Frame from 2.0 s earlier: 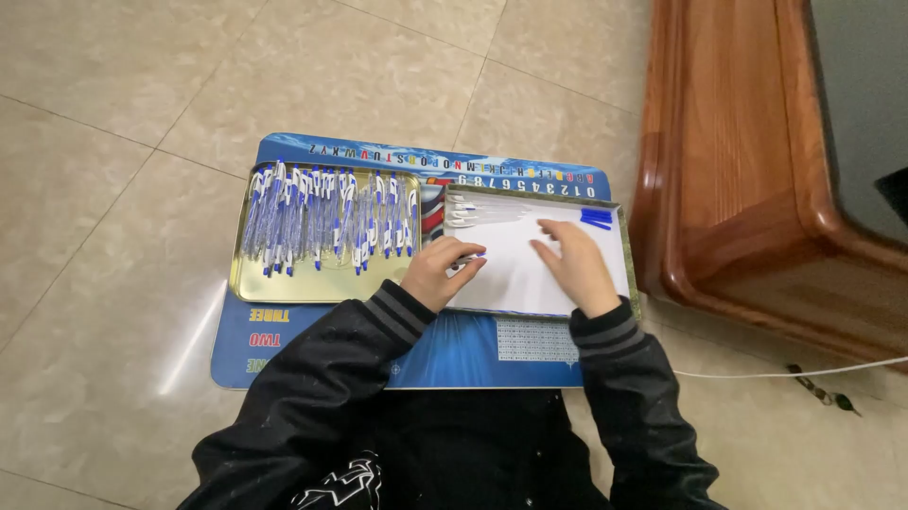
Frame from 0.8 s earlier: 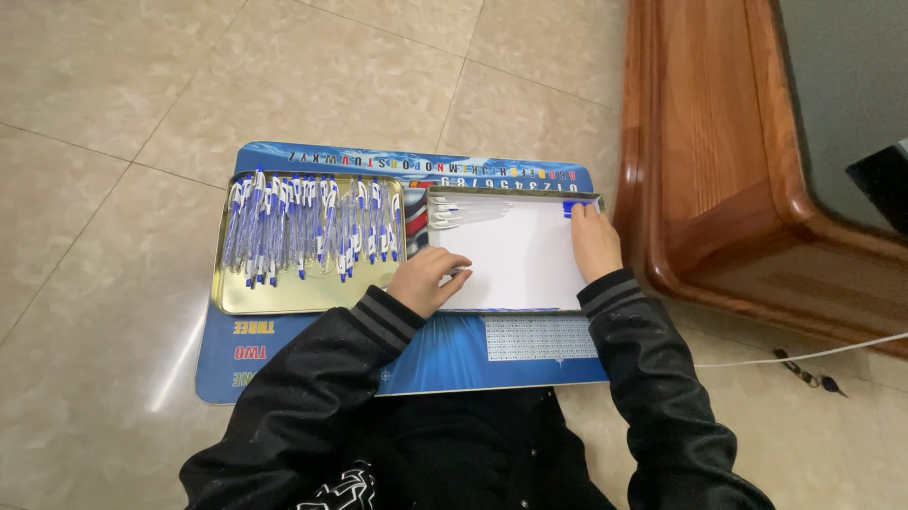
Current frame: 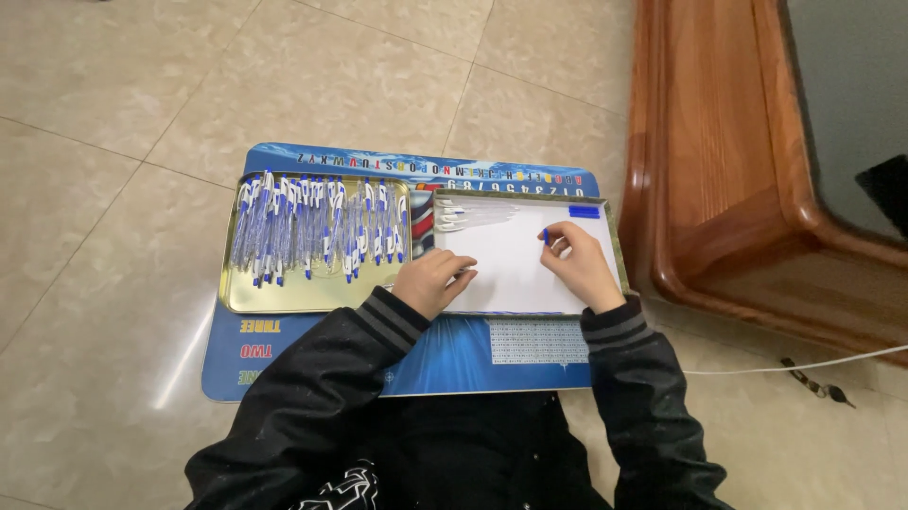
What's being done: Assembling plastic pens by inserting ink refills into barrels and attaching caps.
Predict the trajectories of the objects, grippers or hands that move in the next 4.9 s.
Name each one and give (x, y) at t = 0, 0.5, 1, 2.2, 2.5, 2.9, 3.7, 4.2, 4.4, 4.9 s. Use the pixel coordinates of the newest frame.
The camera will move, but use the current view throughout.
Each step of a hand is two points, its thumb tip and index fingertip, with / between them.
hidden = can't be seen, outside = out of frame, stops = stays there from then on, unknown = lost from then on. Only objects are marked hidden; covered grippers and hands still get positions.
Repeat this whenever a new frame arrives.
clear pen barrel with white grip: (457, 275) (457, 265) (457, 272) (449, 271) (450, 268) (446, 269) (475, 286) (247, 199) hidden hidden
blue pen cap: (546, 237) (479, 262) (476, 267) (472, 265) hidden hidden hidden hidden hidden hidden
left hand: (473, 273)/(475, 265) (475, 265)/(479, 251) (480, 272)/(480, 261) (471, 268)/(474, 255) (469, 268)/(477, 248) (467, 266)/(474, 245) (486, 288)/(479, 272) (268, 200)/(255, 205) (267, 194)/(239, 182) (236, 141)/outside
right hand: (546, 250)/(541, 236) (486, 271)/(478, 257) (486, 274)/(478, 264) (476, 262)/(473, 261) (474, 262)/(467, 253) (469, 266)/(463, 250) (494, 273)/(499, 212) (542, 247)/(542, 204) (528, 246)/(527, 212) (516, 244)/(516, 212)

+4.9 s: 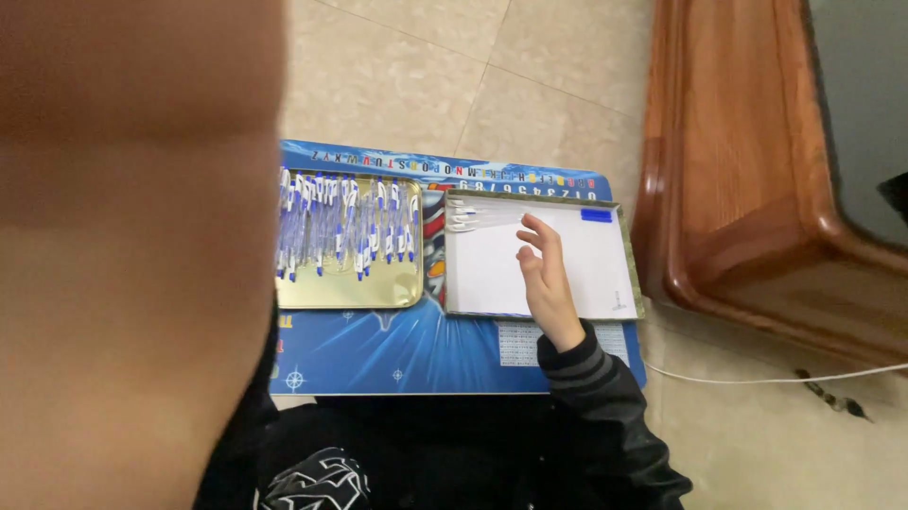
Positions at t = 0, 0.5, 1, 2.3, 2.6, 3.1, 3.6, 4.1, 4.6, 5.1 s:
clear pen barrel with white grip: (480, 227) (480, 227) (480, 227) (480, 227) (484, 217) (462, 266) (468, 275) (469, 275) (473, 282) (485, 299)
left hand: (252, 149)/(200, 0) (337, 156)/(290, 7) (440, 205)/(408, 27) (474, 265)/(486, 243) (471, 251)/(476, 234) (478, 266)/(485, 255) (484, 275)/(483, 271) (485, 275)/(484, 272) (490, 283)/(490, 274) (498, 303)/(503, 286)
right hand: (526, 250)/(527, 218) (540, 246)/(543, 218) (596, 255)/(595, 250) (496, 229)/(492, 225) (493, 222)/(505, 217) (545, 284)/(562, 285) (618, 299)/(610, 301) (617, 298)/(606, 298) (613, 294)/(603, 292) (604, 303)/(605, 300)

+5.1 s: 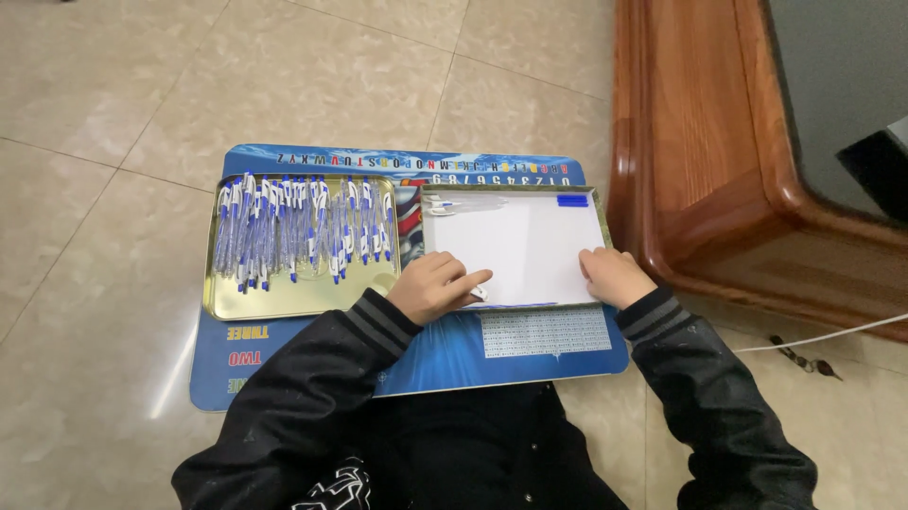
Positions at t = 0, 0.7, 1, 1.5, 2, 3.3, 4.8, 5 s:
clear pen barrel with white grip: (470, 289) (458, 263) (456, 259) (457, 261) (454, 246) (444, 262) stops
left hand: (483, 292)/(487, 274) (468, 269)/(457, 254) (466, 264)/(453, 253) (472, 267)/(461, 248) (457, 249)/(467, 233) (460, 251)/(465, 244) (462, 263)/(461, 253) (464, 266)/(462, 254)
right hand: (587, 283)/(588, 280) (594, 285)/(597, 288) (587, 288)/(588, 296) (561, 255)/(549, 244) (479, 240)/(473, 235) (470, 308)/(476, 297) (500, 216)/(499, 201) (492, 221)/(507, 199)

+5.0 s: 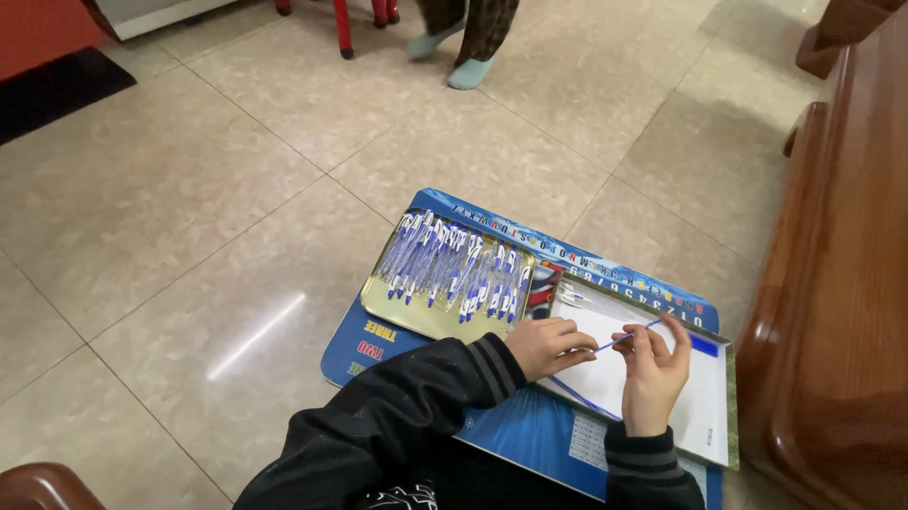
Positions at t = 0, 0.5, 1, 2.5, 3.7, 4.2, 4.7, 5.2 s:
clear pen barrel with white grip: (575, 351) (573, 347) (579, 342) (570, 330) (571, 326) (569, 327) stops
blue ink refill: (630, 334) (636, 342) (643, 347) hidden hidden hidden hidden hidden
blue pen cap: hidden hidden hidden (689, 342) (604, 329) stops
left hand: (593, 358)/(594, 346) (593, 351)/(591, 344) (593, 346)/(595, 341) (586, 336)/(583, 326) (586, 333)/(588, 323) (584, 332)/(584, 324) (582, 333)/(581, 324) (576, 331)/(579, 324)
right hand: (639, 328)/(659, 315) (636, 344)/(633, 334) (651, 349)/(658, 340) (694, 349)/(696, 341) (605, 325)/(596, 319) (601, 327)/(599, 320) stops

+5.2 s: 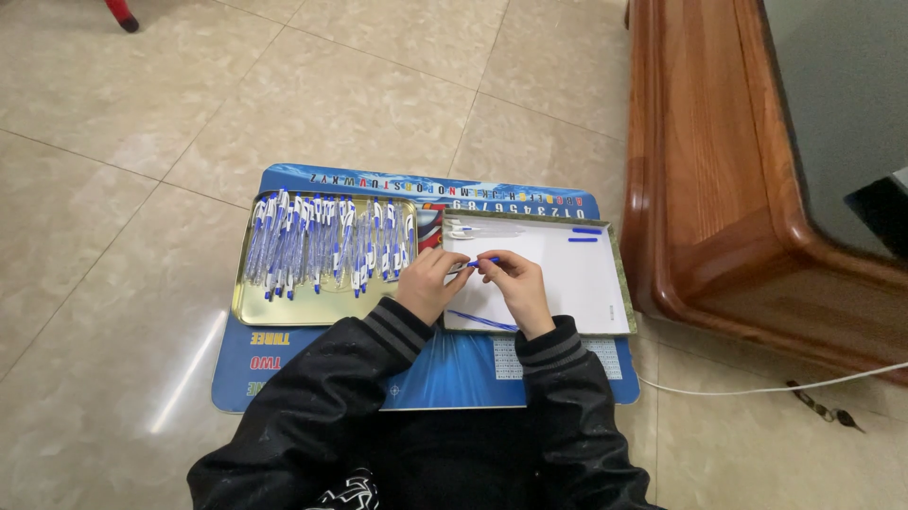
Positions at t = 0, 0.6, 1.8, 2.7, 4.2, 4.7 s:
clear pen barrel with white grip: (455, 271) (460, 271) (463, 265) (343, 216) hidden hidden
clear pen barrel with white grip: (480, 235) (480, 235) (480, 235) (480, 235) (480, 235) (469, 256)
left hand: (467, 268)/(466, 260) (469, 272)/(473, 260) (471, 268)/(466, 248) (366, 223)/(352, 200) (465, 281)/(467, 277) (481, 276)/(472, 232)
right hand: (480, 262)/(479, 256) (485, 255)/(486, 242) (516, 242)/(510, 227) (506, 253)/(511, 232) (512, 232)/(513, 228) (503, 273)/(494, 265)

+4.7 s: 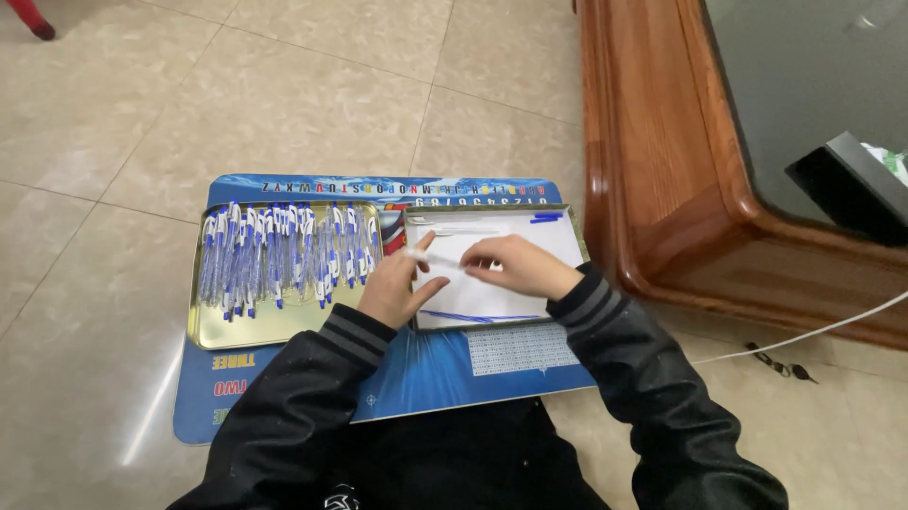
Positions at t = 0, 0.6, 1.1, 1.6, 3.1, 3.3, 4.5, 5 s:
clear pen barrel with white grip: (433, 258) (439, 295) (435, 295) (427, 285) (437, 285) stops
left hand: (447, 278)/(433, 234) (449, 298)/(450, 294) (446, 295)/(444, 293) (446, 281)/(435, 279) (449, 286)/(450, 278) stops
right hand: (468, 273)/(459, 266) (573, 323)/(576, 310) (585, 293)/(579, 294) (583, 305)/(577, 309) (458, 283)/(460, 267) (459, 280)/(461, 271) (455, 275)/(456, 267) (450, 271)/(453, 265)

